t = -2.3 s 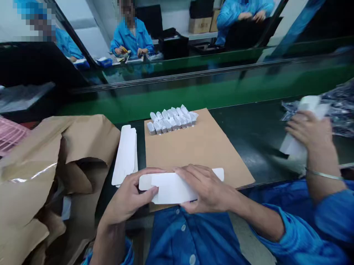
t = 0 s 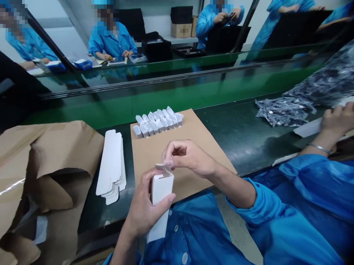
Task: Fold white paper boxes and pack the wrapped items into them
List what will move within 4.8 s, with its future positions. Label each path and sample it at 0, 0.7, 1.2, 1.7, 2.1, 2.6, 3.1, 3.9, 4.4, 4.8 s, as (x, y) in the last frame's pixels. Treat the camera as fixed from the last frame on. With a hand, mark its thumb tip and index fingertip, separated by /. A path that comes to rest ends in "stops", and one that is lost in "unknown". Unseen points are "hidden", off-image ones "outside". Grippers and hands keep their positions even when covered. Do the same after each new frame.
white paper box: (160, 202) (158, 193) (164, 199) (164, 196) (163, 199) (163, 192) (158, 182) (161, 170) (159, 175) (164, 177)
small wrapped item: (179, 119) (179, 119) (179, 119) (179, 119) (179, 119) (179, 119) (183, 126) (185, 144) (183, 159) (186, 164)
left hand: (170, 190)/(161, 171) (167, 191)/(143, 167) (171, 193)/(157, 173) (174, 193)/(151, 171) (173, 191)/(157, 167) (159, 175)/(143, 166) (146, 178)/(145, 160) (164, 174)/(157, 165) (167, 179)/(161, 166) (171, 180)/(165, 167)
right hand: (162, 165)/(168, 162) (168, 164)/(164, 151) (172, 144)/(169, 156) (162, 171)/(163, 168) (167, 183)/(162, 178) (168, 165)/(162, 152) (182, 133)/(180, 124) (187, 147)/(185, 142) (187, 168)/(184, 160) (195, 170)/(186, 168)

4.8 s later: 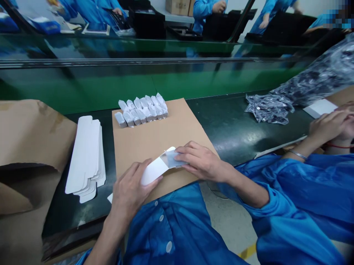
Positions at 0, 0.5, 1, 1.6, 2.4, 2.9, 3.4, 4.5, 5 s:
white paper box: (148, 174) (152, 175) (156, 176) (187, 146) (215, 137) (215, 137) (215, 137) hidden hidden
white paper box: hidden hidden (80, 154) (80, 154) (70, 139) (151, 175) (156, 181) (130, 158) (143, 185)
small wrapped item: (174, 158) (173, 164) (172, 165) hidden hidden hidden hidden hidden hidden
left hand: (158, 174)/(151, 160) (155, 175)/(152, 160) (159, 174)/(154, 160) (166, 161)/(148, 133) (80, 150)/(50, 138) (125, 172)/(120, 156) (131, 187)/(141, 172) (157, 166)/(100, 156) (159, 180)/(136, 154)
right hand: (183, 165)/(174, 163) (180, 162)/(171, 156) (172, 165)/(163, 145) (192, 135)/(191, 126) (129, 164)/(125, 142) (161, 179)/(155, 173) (165, 187)/(150, 165) (155, 187)/(155, 161) (145, 184)/(139, 162)

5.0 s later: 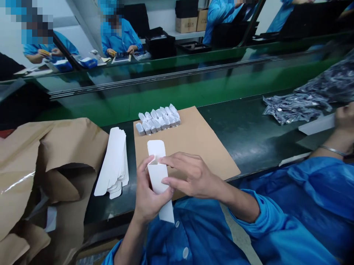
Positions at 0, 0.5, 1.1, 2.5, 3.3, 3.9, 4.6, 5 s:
white paper box: (160, 183) (165, 187) (167, 186) (167, 198) (166, 169) (166, 168) (159, 169) (166, 176)
small wrapped item: (173, 110) (173, 110) (173, 110) (173, 110) (172, 108) (193, 123) (187, 151) (188, 165)
left hand: (173, 181)/(153, 157) (173, 187)/(161, 167) (174, 188)/(164, 163) (178, 190)/(160, 174) (164, 172)/(170, 159) (165, 172)/(167, 159) (162, 174)/(157, 160) (167, 180)/(164, 166)
right hand: (161, 182)/(156, 163) (170, 145)/(170, 154) (168, 170)/(170, 163) (171, 186)/(162, 179) (172, 115)/(170, 115) (197, 125)/(192, 116) (191, 158)/(188, 147) (193, 169)/(182, 159)

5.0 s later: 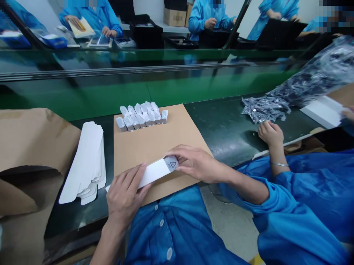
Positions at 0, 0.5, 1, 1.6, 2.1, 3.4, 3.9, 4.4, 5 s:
white paper box: (149, 174) (160, 165) (211, 141) (211, 141) hidden hidden hidden hidden hidden
white paper box: (79, 160) (79, 160) (85, 151) (146, 176) (156, 177) (143, 177) (147, 183) (148, 187) (147, 190)
left hand: (150, 178)/(146, 164) (164, 170)/(160, 155) (90, 159)/(73, 152) (125, 174)/(117, 154) (135, 183)/(141, 172) (155, 172)/(132, 148) (159, 177)/(149, 161) (159, 175)/(137, 148) (156, 176)/(143, 155)
right hand: (178, 166)/(166, 156) (169, 157)/(165, 146) (217, 117)/(218, 115) (157, 179)/(158, 178) (161, 186)/(148, 165) (149, 172)/(141, 152) (150, 144)/(155, 151) (149, 164)/(149, 162) (151, 173)/(138, 165)

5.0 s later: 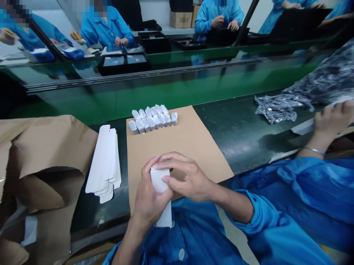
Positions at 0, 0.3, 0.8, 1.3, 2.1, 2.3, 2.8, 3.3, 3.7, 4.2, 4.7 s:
white paper box: (162, 193) (152, 179) (155, 144) (160, 151) (159, 166) (160, 167) (165, 171) (203, 143) (226, 143) stops
white paper box: hidden hidden hidden hidden hidden hidden (99, 158) (99, 158) (103, 150) (97, 151) (146, 165)
small wrapped item: (174, 119) (174, 119) (176, 124) (183, 137) (188, 163) (195, 150) (184, 155) hidden hidden hidden hidden
left hand: (169, 179)/(156, 158) (148, 160)/(128, 150) (158, 158)/(160, 140) (161, 156)/(162, 144) (157, 172)/(152, 159) (157, 172)/(153, 160) (164, 176)/(158, 163) (137, 155)/(116, 141) (110, 159)/(91, 150) (107, 163)/(85, 156) (132, 176)/(86, 163)
right hand: (165, 176)/(153, 168) (164, 167)/(159, 140) (179, 125)/(176, 122) (186, 141)/(181, 134) (200, 163)/(190, 162) (202, 157)/(193, 150) (194, 158)/(182, 149) (219, 123)/(215, 114) (206, 122)/(204, 116) (140, 142)/(144, 131) (149, 170)/(147, 166)

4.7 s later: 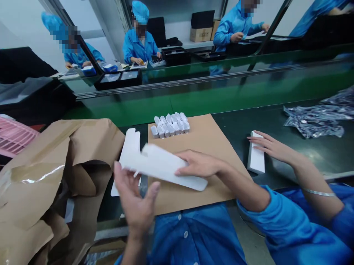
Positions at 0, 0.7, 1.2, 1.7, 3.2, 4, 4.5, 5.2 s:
white paper box: (169, 167) (184, 182) (181, 168) (174, 185) (177, 194) (180, 198) (181, 201) (177, 194)
left hand: (157, 176)/(122, 158) (165, 183)/(169, 173) (142, 177)/(140, 163) (185, 180)/(156, 153) (185, 189)/(162, 162) (187, 194)/(174, 165) (185, 194)/(175, 165) (187, 192)/(171, 159)
right hand: (171, 172)/(168, 169) (194, 188)/(181, 167) (203, 173)/(198, 161) (185, 183)/(184, 156) (178, 178)/(177, 177) (183, 190)/(182, 186) (183, 190)/(180, 183) (175, 187)/(168, 176)

